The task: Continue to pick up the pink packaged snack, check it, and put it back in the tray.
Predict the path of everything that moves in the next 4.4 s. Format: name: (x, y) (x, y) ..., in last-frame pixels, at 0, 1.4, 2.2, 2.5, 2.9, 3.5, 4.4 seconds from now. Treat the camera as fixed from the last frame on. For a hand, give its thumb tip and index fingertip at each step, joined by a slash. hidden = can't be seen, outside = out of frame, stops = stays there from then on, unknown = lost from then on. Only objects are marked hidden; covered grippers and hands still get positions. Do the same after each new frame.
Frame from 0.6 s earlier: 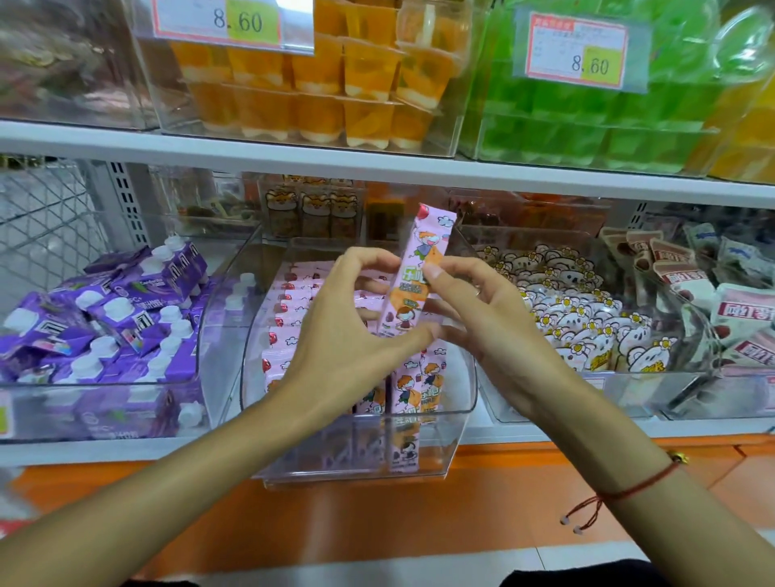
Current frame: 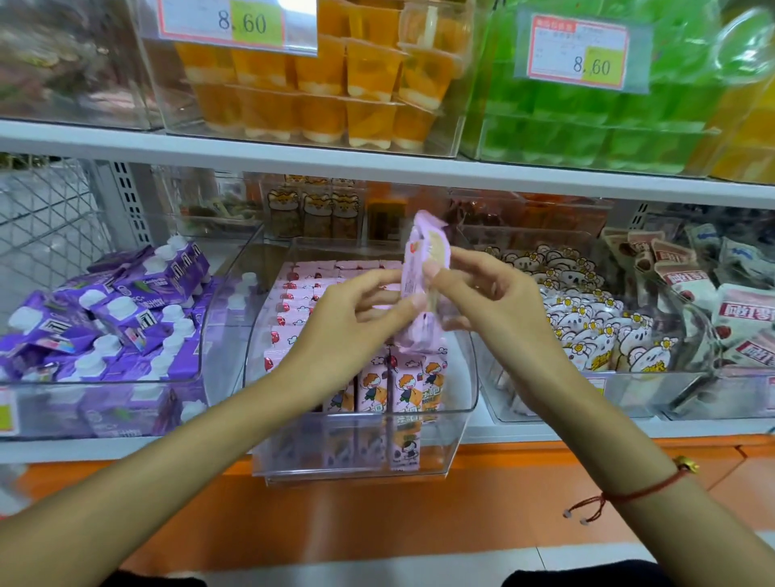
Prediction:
pink cartoon snack packet: (424, 281) (469, 321) (440, 395) (440, 395) (445, 367) (442, 360) (437, 350)
clear plastic tray of pink snacks: (362, 369) (362, 369) (362, 369) (362, 361) (365, 340) stops
left hand: (423, 296)/(429, 272) (419, 377)/(427, 344) (304, 302)/(297, 263) (269, 324)/(266, 318) (272, 252)/(276, 272) (292, 270)/(303, 280) (296, 322)/(290, 283)
right hand: (427, 271)/(425, 252) (457, 323)/(473, 281) (450, 324)/(472, 301) (452, 333)/(455, 335) (460, 286)/(453, 299) (384, 331)/(401, 298) (371, 409)/(380, 383)

